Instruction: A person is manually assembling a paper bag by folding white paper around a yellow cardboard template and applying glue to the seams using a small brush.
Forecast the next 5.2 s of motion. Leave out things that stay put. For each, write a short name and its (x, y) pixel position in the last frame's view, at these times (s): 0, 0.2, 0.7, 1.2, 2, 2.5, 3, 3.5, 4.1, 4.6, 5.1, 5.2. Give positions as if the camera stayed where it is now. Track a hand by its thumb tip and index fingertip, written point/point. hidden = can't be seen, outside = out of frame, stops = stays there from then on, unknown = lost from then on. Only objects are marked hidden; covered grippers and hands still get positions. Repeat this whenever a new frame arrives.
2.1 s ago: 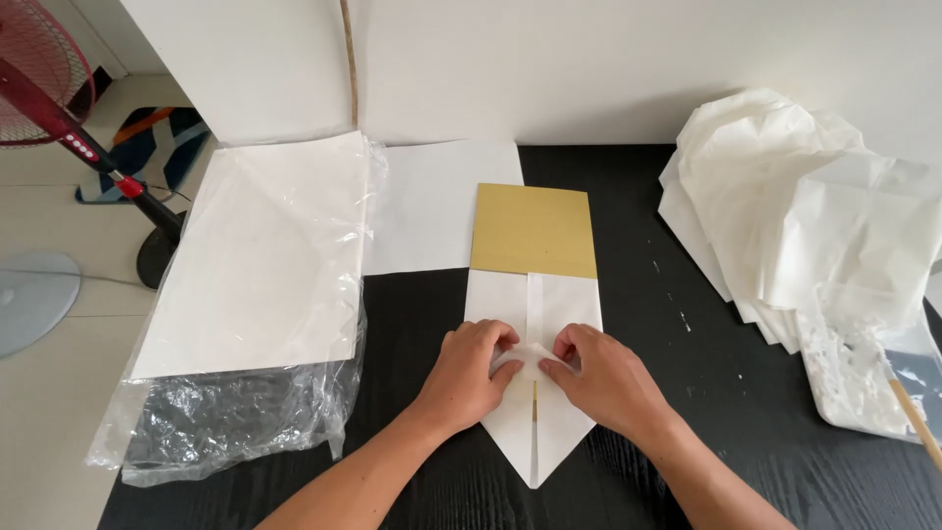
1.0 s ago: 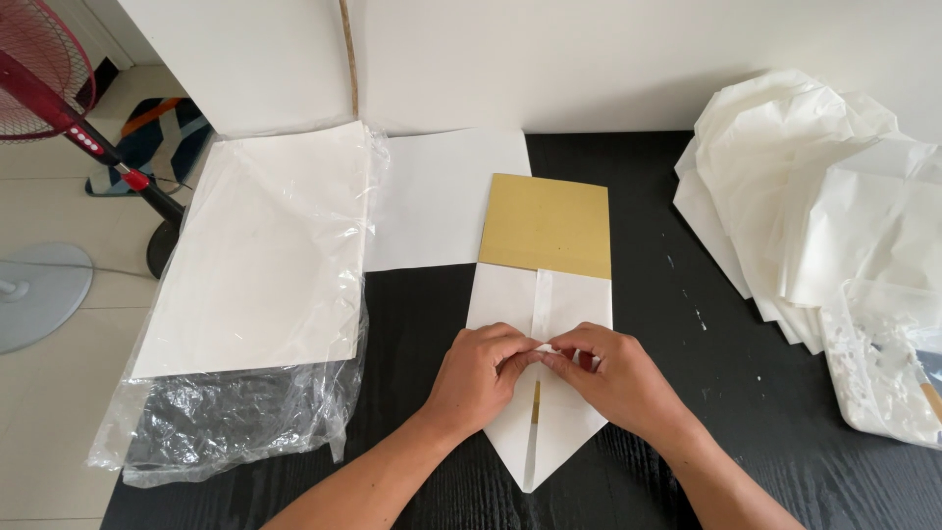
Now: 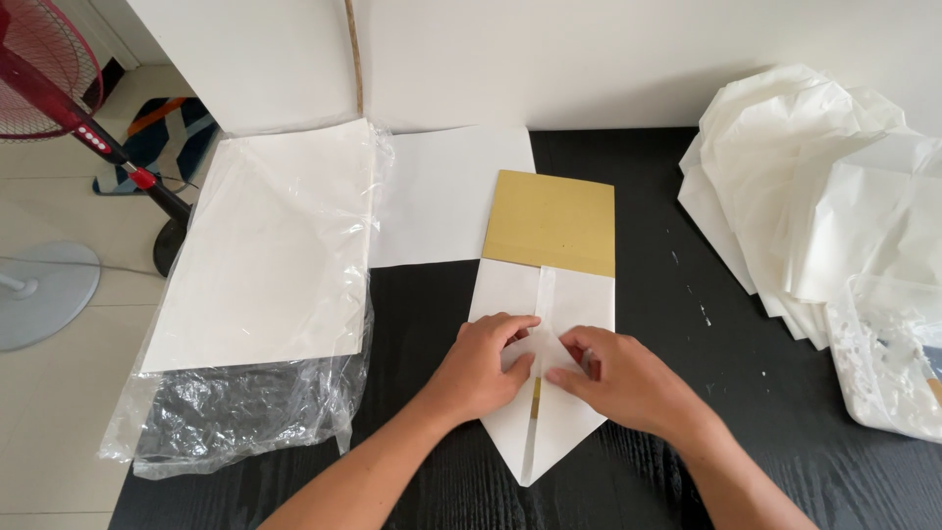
white paper bag folded around yellow cardboard template: (545, 314) (542, 318) (535, 308) (534, 309) (533, 309) (537, 309) (563, 299) (516, 300) (502, 298) (563, 306) (554, 299) (554, 298)
wooden-handled glue brush: (936, 390) (936, 390) (936, 390) (936, 390) (936, 390) (936, 390) outside outside outside outside (770, 414) (742, 406)
left hand: (532, 357)/(539, 327) (509, 371)/(516, 344) (514, 369)/(523, 366) (526, 374)/(526, 368) (523, 382)/(525, 348) (518, 360)/(519, 339) (550, 359)/(543, 345) (505, 372)/(497, 347) (488, 368)/(480, 343) (539, 357)/(550, 342) (526, 356)/(551, 324) (527, 356)/(556, 319)
right hand: (558, 376)/(559, 360) (571, 383)/(570, 376) (570, 369)/(565, 359) (546, 385)/(562, 369) (561, 386)/(576, 351) (653, 480)/(647, 422) outside outside outside outside (854, 405)/(810, 425) (820, 400)/(781, 424)

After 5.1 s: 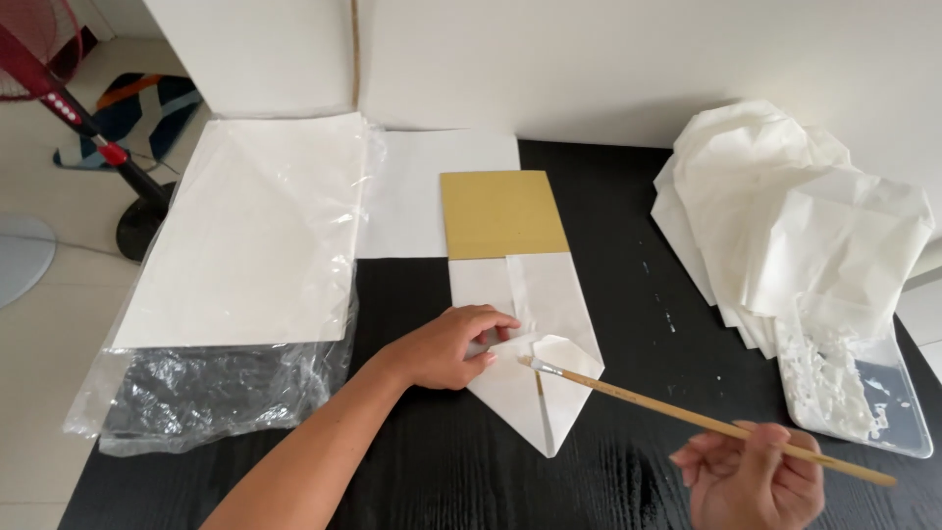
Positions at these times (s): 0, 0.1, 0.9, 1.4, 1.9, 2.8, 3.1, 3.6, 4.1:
wooden-handled glue brush: (706, 421) (679, 412) (660, 399) (656, 352) (650, 310) (647, 323) (667, 321) (672, 322) (675, 324)
left hand: (490, 358)/(516, 330) (491, 358)/(522, 325) (488, 365)/(515, 305) stops
right hand: (776, 414)/(739, 432) (748, 408)/(714, 430) (726, 391)/(698, 412) (719, 331)/(694, 335) (685, 291)/(678, 297) (681, 302)/(678, 308) (702, 301)/(697, 308) stops

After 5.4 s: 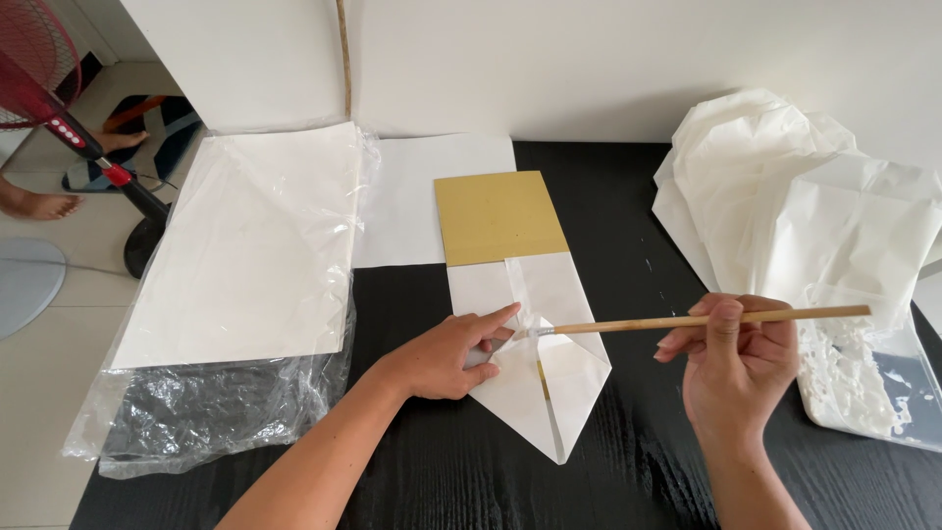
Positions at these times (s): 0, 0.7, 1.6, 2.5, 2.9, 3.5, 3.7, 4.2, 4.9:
wooden-handled glue brush: (686, 321) (690, 314) (721, 309) (708, 304) (704, 306) (711, 310) (723, 312) (723, 318) (733, 316)
right hand: (730, 301)/(721, 309) (731, 300)/(721, 302) (790, 281)/(778, 294) (763, 282)/(754, 291) (755, 285)/(746, 292) (762, 290)/(753, 301) (780, 293)/(769, 300) (768, 302)/(758, 309) (799, 295)/(785, 306)

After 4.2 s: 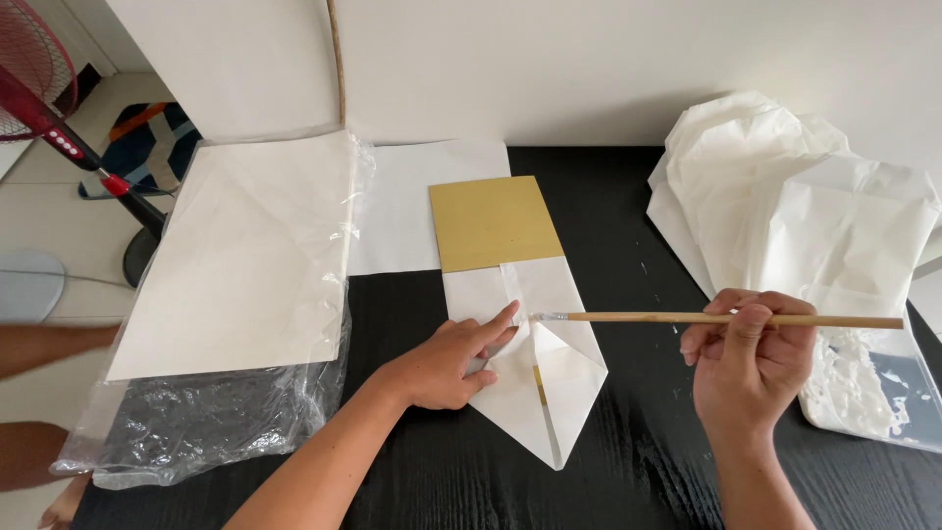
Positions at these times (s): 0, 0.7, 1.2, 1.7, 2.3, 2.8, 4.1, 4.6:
left hand: (494, 377)/(515, 301) (495, 378)/(514, 301) (495, 380)/(513, 297) (493, 378)/(497, 284) (493, 377)/(503, 289) stops
right hand: (759, 301)/(750, 309) (790, 294)/(776, 306) (760, 291)/(748, 302) (754, 282)/(745, 296) (759, 282)/(753, 292) (764, 283)/(756, 292) (764, 288)/(758, 296) (774, 287)/(769, 297)

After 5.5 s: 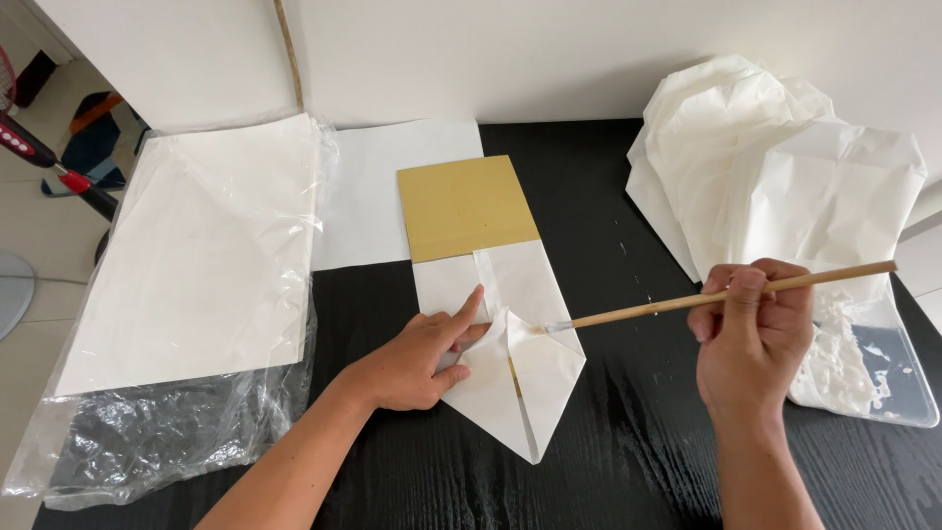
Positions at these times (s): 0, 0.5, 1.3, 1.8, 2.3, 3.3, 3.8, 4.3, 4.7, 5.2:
wooden-handled glue brush: (712, 297) (723, 301) (704, 302) (690, 302) (690, 300) (701, 300) (661, 306) (639, 312) (639, 315) (665, 312)
right hand: (753, 268)/(748, 276) (757, 273)/(754, 282) (740, 276)/(737, 288) (733, 271)/(726, 286) (730, 270)/(726, 281) (740, 270)/(735, 279) (700, 277)/(691, 287) (672, 290)/(665, 300) (673, 292)/(666, 302) (700, 290)/(696, 300)

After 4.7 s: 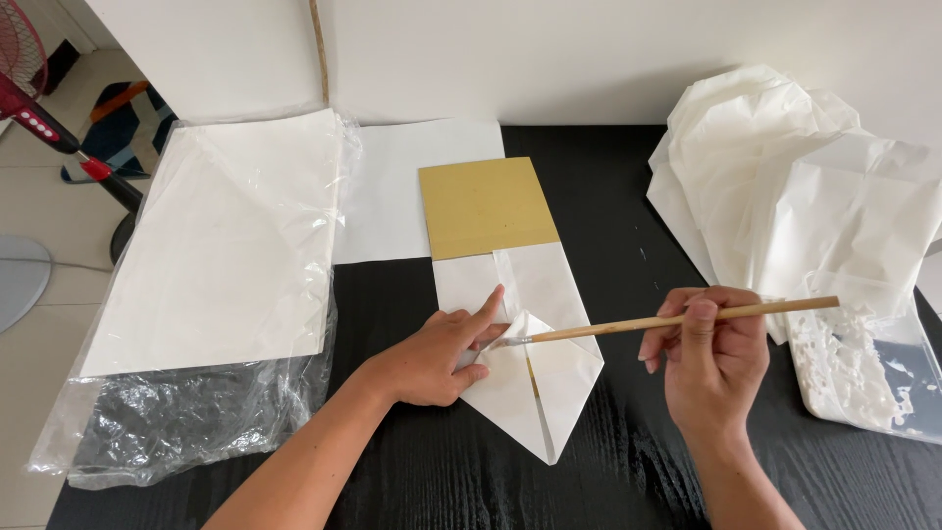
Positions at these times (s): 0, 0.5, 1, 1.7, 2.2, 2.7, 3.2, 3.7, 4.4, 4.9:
wooden-handled glue brush: (668, 321) (695, 319) (714, 316) (738, 308) (852, 393) outside (900, 426) stops
left hand: (486, 372)/(499, 286) (487, 372)/(499, 286) (486, 373)/(499, 287) (486, 371)/(501, 286) (484, 369)/(502, 288) (487, 369)/(496, 288) (485, 373)/(498, 293) (485, 371)/(499, 297) (493, 372)/(510, 335) (510, 404)/(509, 371)
right hand: (702, 299)/(694, 310) (730, 299)/(725, 308) (757, 293)/(750, 304) (782, 279)/(779, 290) unknown

